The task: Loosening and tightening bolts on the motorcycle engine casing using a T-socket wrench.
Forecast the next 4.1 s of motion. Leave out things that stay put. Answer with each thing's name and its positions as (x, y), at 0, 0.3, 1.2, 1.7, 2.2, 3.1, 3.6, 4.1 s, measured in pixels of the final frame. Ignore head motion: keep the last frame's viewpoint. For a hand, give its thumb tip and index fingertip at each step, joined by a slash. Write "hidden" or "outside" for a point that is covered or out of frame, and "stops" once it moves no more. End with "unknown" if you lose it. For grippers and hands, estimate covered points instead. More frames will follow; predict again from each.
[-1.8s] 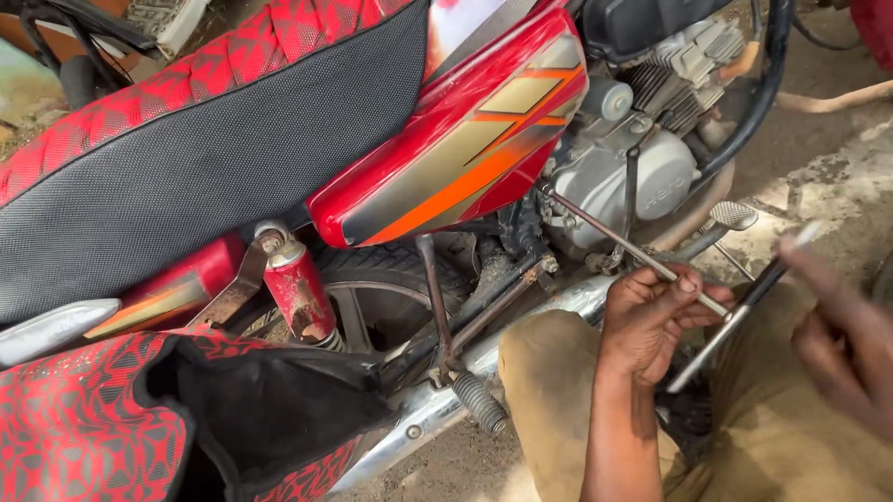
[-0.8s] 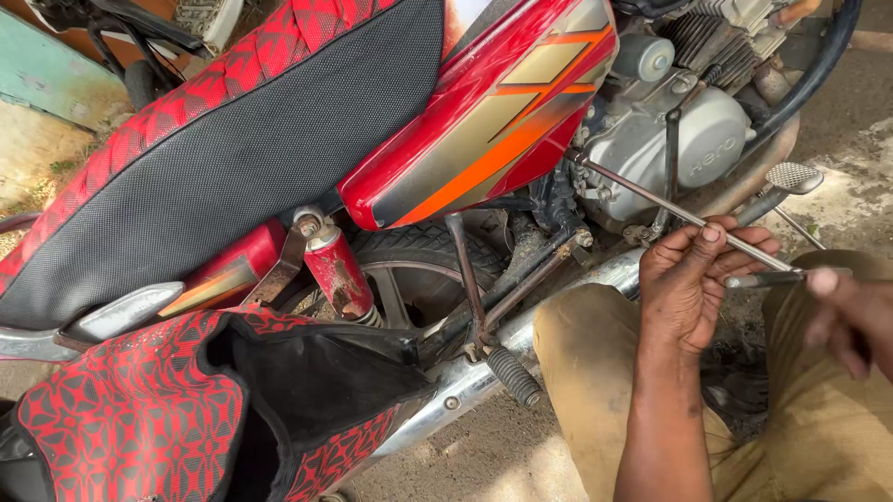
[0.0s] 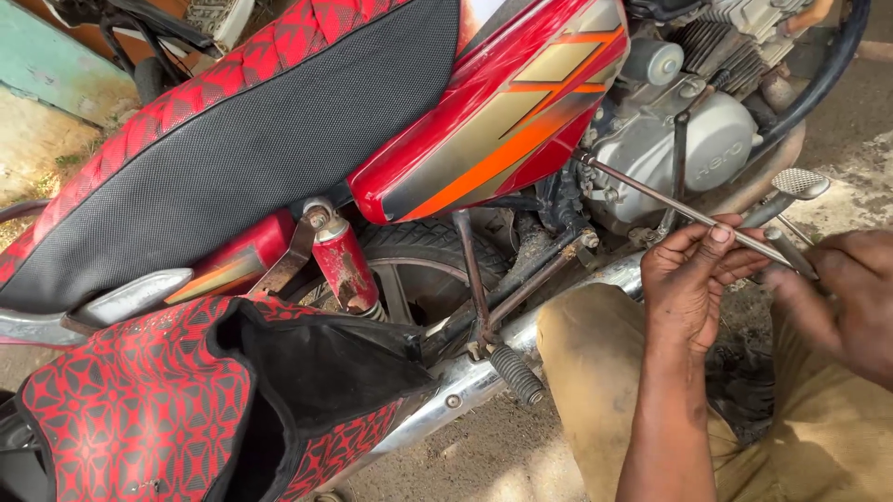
T-handle socket wrench: (726, 230) (740, 234) (732, 242) (731, 229) (729, 237) (734, 241) (732, 246) (728, 248)
left hand: (722, 230)/(735, 232) (726, 232)/(734, 230) (716, 231)/(725, 228) (688, 204)/(719, 202) (659, 165)/(685, 175) (649, 165)/(676, 174) (638, 171)/(662, 178) (622, 173)/(654, 176)
right hand: (781, 275)/(795, 256) (805, 306)/(808, 306) (818, 318)/(819, 333) (831, 310)/(817, 302) (858, 336)/(855, 316) (826, 284)/(825, 267) (866, 325)/(874, 351) unknown

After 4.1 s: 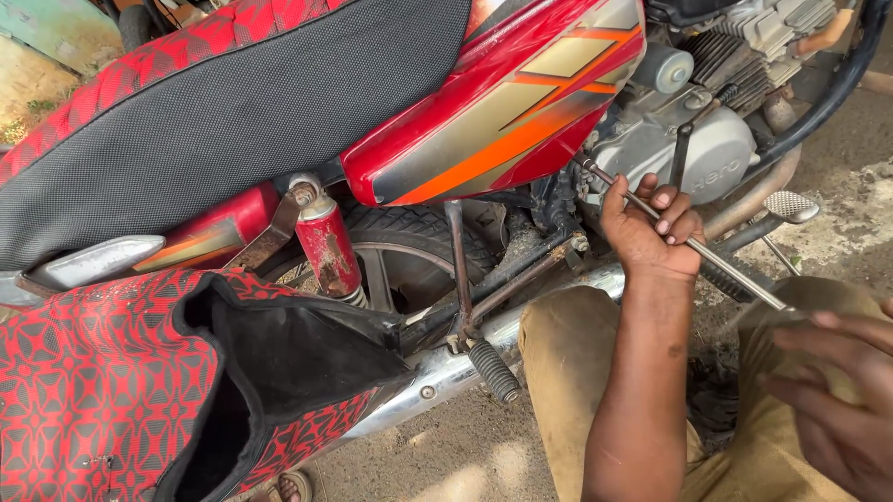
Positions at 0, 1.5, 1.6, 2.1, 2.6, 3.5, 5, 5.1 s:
T-handle socket wrench: (717, 261) (722, 273) (718, 265) (707, 276) (708, 265) (704, 251) stops
left hand: (620, 175)/(652, 181) (643, 187)/(699, 210) (643, 187)/(699, 207) (645, 181)/(676, 204) (638, 178)/(668, 193) (604, 172)/(648, 180) (610, 168)/(658, 177) (610, 168)/(656, 177)

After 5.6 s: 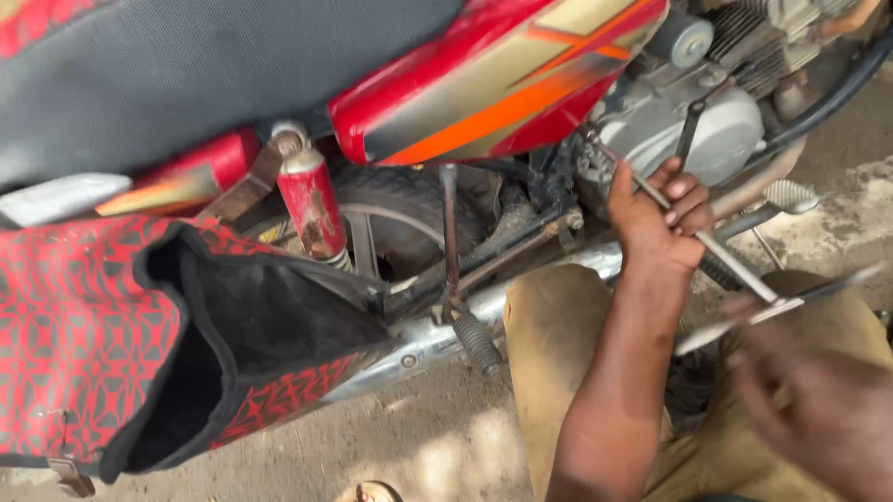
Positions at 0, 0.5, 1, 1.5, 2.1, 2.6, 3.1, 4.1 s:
left hand: (623, 156)/(676, 167) (601, 153)/(655, 164) (602, 152)/(650, 160) (594, 154)/(642, 154) (677, 227)/(702, 229) (717, 246)/(724, 245) (689, 226)/(708, 231) (684, 217)/(705, 221)
right hand: (738, 353)/(753, 283) (793, 336)/(780, 355) (730, 372)/(748, 333) (762, 352)/(763, 290) (749, 304)/(759, 317) (764, 325)/(795, 290) (808, 308)/(768, 351) (794, 276)/(748, 295)

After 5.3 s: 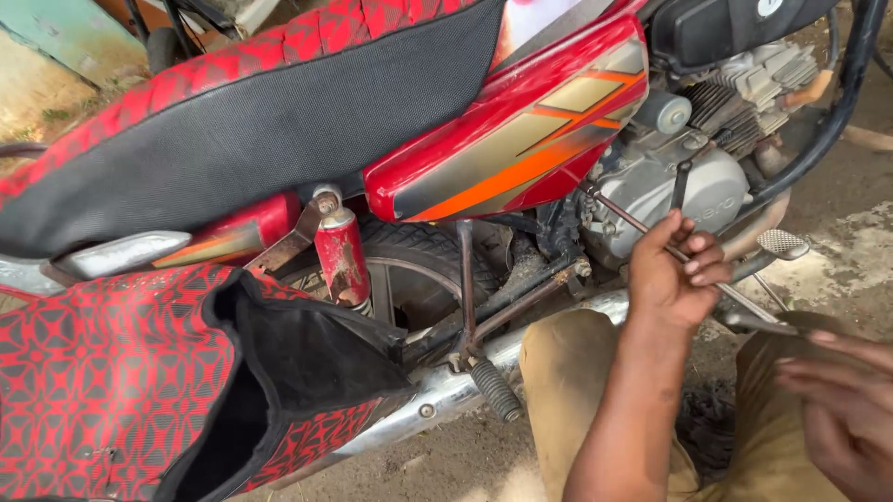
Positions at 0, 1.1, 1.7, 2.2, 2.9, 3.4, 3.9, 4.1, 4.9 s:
T-handle socket wrench: (713, 280) (715, 289) (704, 294) (708, 296) (700, 297) (705, 300) (701, 301) (700, 298) (723, 288)
left hand: (678, 214)/(690, 228) (657, 203)/(680, 215) (640, 202)/(673, 215) (631, 201)/(665, 213) (619, 207)/(653, 213) (615, 209)/(644, 214) (608, 211)/(631, 215) (608, 211)/(630, 215) (725, 285)/(731, 289)
right hand: (844, 371)/(828, 363) (773, 368)/(771, 325) (745, 384)/(763, 330) (763, 381)/(760, 340) (752, 368)/(746, 342) (767, 375)/(766, 367) (762, 421)/(766, 387) (752, 382)/(767, 337) (783, 389)/(773, 396)

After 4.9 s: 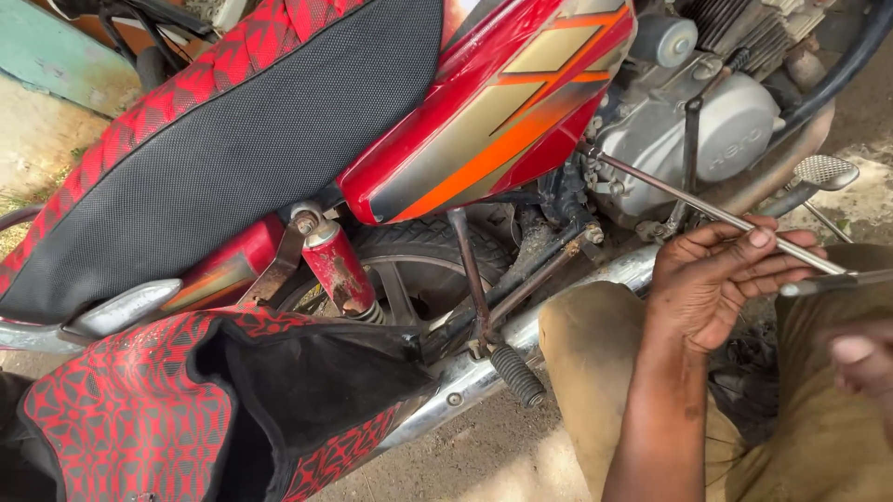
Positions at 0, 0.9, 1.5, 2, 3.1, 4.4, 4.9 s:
T-handle socket wrench: (765, 237) (726, 246) (714, 251) (724, 250) (712, 250) (723, 245) (696, 253)
left hand: (756, 243)/(764, 246) (719, 238)/(741, 257) (693, 230)/(720, 245) (694, 227)/(723, 247) (682, 221)/(713, 237) (673, 220)/(701, 227) (656, 220)/(680, 220)
right hand: (848, 337)/(837, 344) (809, 348)/(791, 295) (779, 385)/(766, 324) (866, 301)/(886, 219) (742, 403)/(710, 331) (802, 383)/(802, 302) (753, 382)/(730, 333)

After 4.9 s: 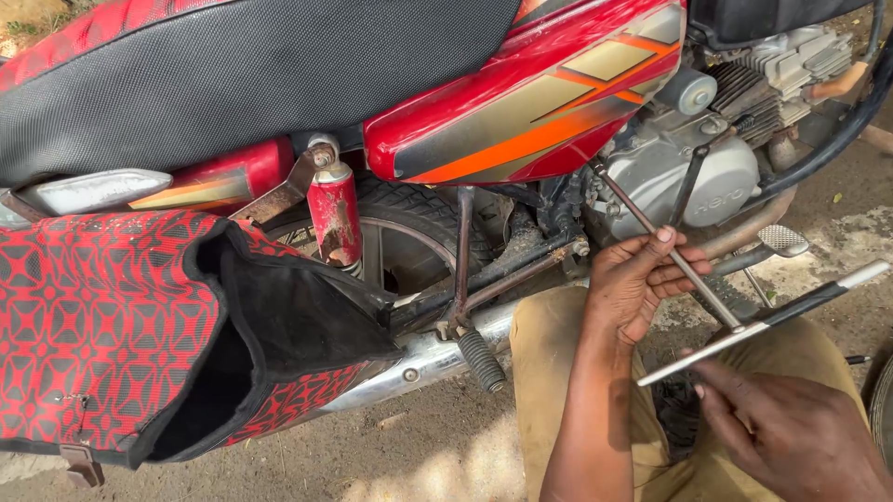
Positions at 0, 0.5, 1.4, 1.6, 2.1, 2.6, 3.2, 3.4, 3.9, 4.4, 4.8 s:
T-handle socket wrench: (689, 273) (702, 276) (703, 278) (697, 279) (694, 271) (695, 274) (697, 275) (699, 273) (683, 272) (769, 379) (805, 398)
left hand: (664, 234)/(682, 240) (676, 236)/(695, 237) (658, 198)/(681, 209) (649, 189)/(668, 201) (633, 179)/(662, 195) (628, 179)/(658, 194) (621, 185)/(655, 191) (623, 185)/(659, 191) (613, 180)/(637, 176) (543, 165)/(550, 165) (575, 159)/(582, 159)
right hand: (711, 399)/(699, 352) (736, 372)/(728, 337) (784, 336)/(783, 302) (763, 394)/(739, 348) (848, 366)/(850, 328) (795, 349)/(795, 312) (775, 373)/(790, 367) (749, 350)/(774, 320) (759, 321)/(727, 334) outside/(803, 439) (891, 478)/(844, 482)

